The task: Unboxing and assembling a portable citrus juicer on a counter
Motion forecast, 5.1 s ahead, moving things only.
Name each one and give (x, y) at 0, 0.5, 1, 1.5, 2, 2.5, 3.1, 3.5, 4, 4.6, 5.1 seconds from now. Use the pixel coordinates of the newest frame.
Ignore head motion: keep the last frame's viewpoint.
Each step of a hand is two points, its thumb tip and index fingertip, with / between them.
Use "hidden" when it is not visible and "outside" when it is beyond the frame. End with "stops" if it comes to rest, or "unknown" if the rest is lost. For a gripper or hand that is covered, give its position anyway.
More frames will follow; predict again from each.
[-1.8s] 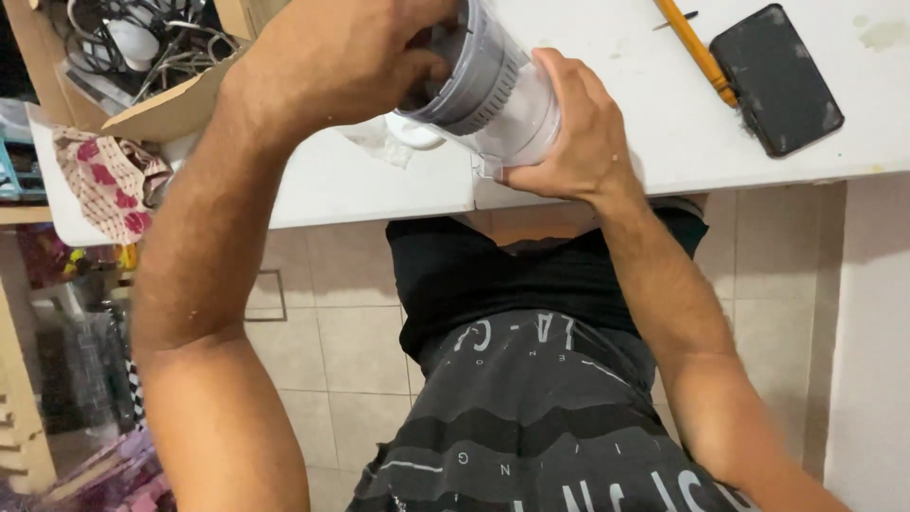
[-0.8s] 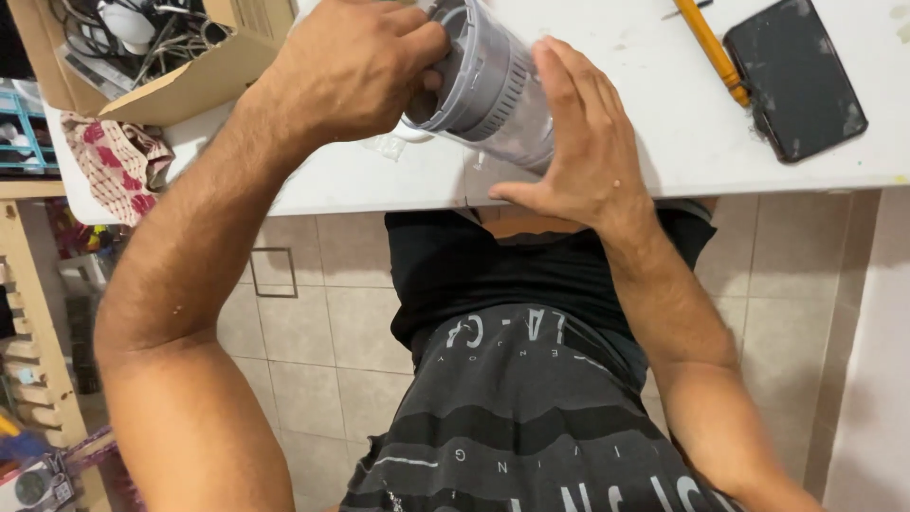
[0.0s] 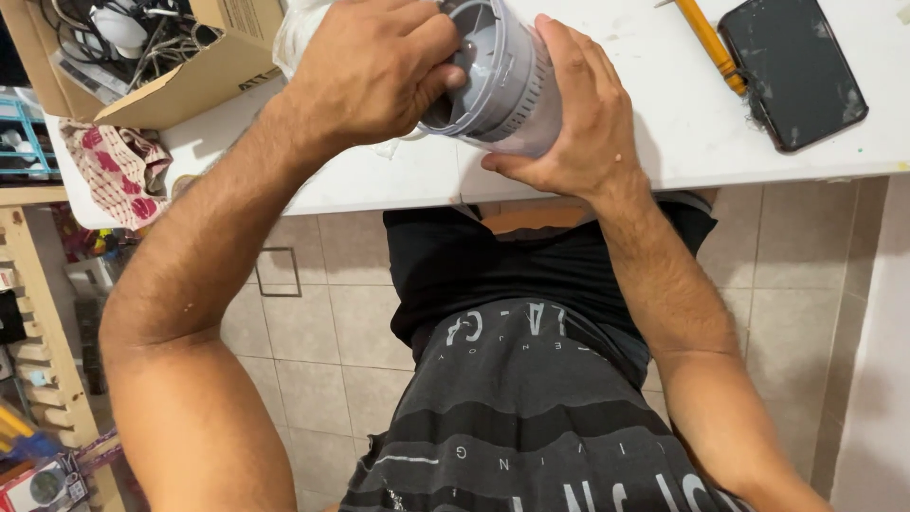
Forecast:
white portable citrus juicer with clear cup and gray insert: (509, 91) (516, 102) (522, 98) (533, 100) (531, 103) (538, 109) (547, 106) (547, 114) (548, 114) (540, 114) (538, 89)
left hand: (469, 75)/(435, 52) (448, 99)/(464, 56) (454, 100)/(478, 56) (467, 107)/(494, 47) (474, 122)/(500, 61) (489, 107)/(512, 62) (508, 120)/(511, 67) (491, 93)/(535, 72) (487, 98)/(532, 82) (470, 111)/(511, 89) (479, 85)/(444, 109)
right hand: (471, 160)/(545, 24) (499, 194)/(536, 22) (488, 169)/(514, 14) (492, 174)/(520, 21) (507, 180)/(517, 24) (501, 177)/(530, 23) (507, 176)/(538, 28) (527, 190)/(533, 29) (526, 193)/(527, 35) (520, 187)/(524, 34) (472, 141)/(538, 18)

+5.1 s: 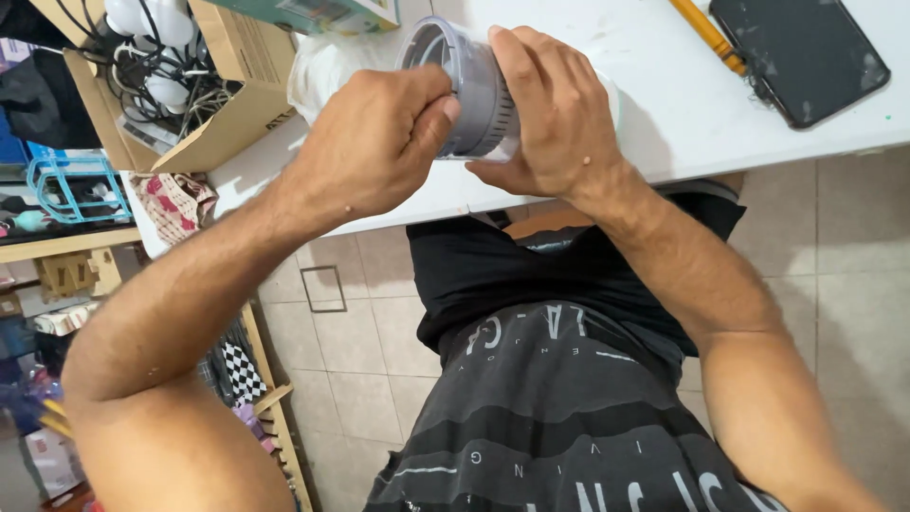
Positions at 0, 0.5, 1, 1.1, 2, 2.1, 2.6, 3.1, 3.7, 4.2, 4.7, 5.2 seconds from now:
white portable citrus juicer with clear cup and gray insert: (505, 100) (509, 96) (500, 112) (500, 117) (503, 118) (505, 113) (512, 111) (510, 112) (502, 115) (512, 115) stops
left hand: (445, 104)/(415, 131) (440, 117)/(437, 127) (431, 119)/(406, 145) (426, 121)/(408, 150) (428, 117)/(428, 137) (428, 112)/(428, 132) (439, 111)/(439, 132) (434, 132)/(436, 135) (403, 138)/(415, 137) (440, 139)/(440, 143) (407, 136)/(426, 138) (437, 123)/(440, 134)
right hand: (452, 155)/(495, 33) (458, 160)/(495, 41) (451, 186)/(483, 53) (452, 185)/(483, 59) (460, 185)/(486, 63) (460, 181)/(488, 59) (463, 177)/(496, 56) (459, 176)/(498, 56) (456, 182)/(487, 60) (460, 180)/(497, 53) (455, 173)/(497, 46) (459, 166)/(507, 42)

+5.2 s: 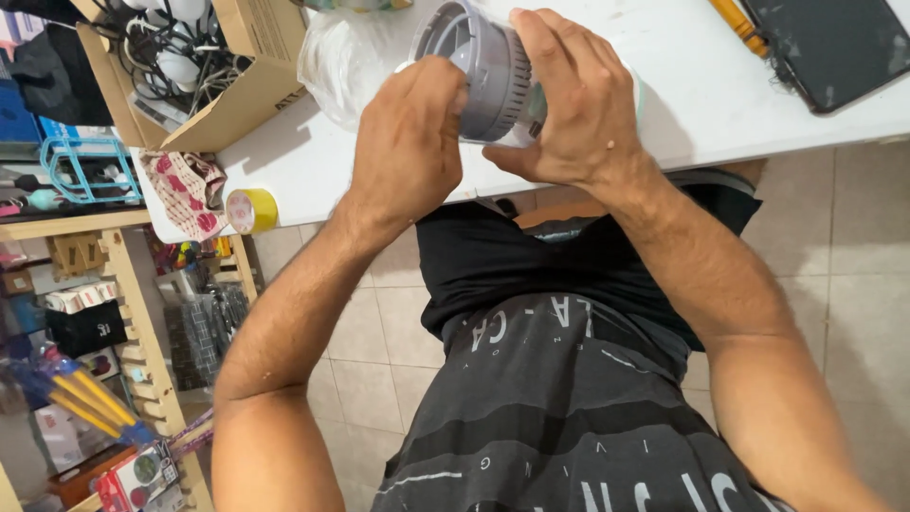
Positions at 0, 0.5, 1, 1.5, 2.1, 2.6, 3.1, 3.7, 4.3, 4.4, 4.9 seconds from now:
white portable citrus juicer with clear cup and gray insert: (523, 82) (526, 88) (521, 114) (498, 136) (502, 127) (490, 106) (489, 61) (484, 47) stops
left hand: (445, 95)/(448, 107) (464, 104)/(462, 115) (442, 127)/(417, 46) (477, 160)/(436, 66) (479, 242)/(470, 118) (508, 211)/(469, 106) (474, 134)/(497, 66) (474, 118)/(496, 61) stops
right hand: (466, 141)/(518, 12) (476, 155)/(517, 20) (519, 170)/(519, 40) (522, 156)/(498, 74) (530, 138)/(483, 55) (493, 106)/outside (487, 110)/(498, 35) (472, 127)/(495, 31) (476, 131)/(501, 34) (477, 131)/(501, 34) (474, 132)/(492, 38)

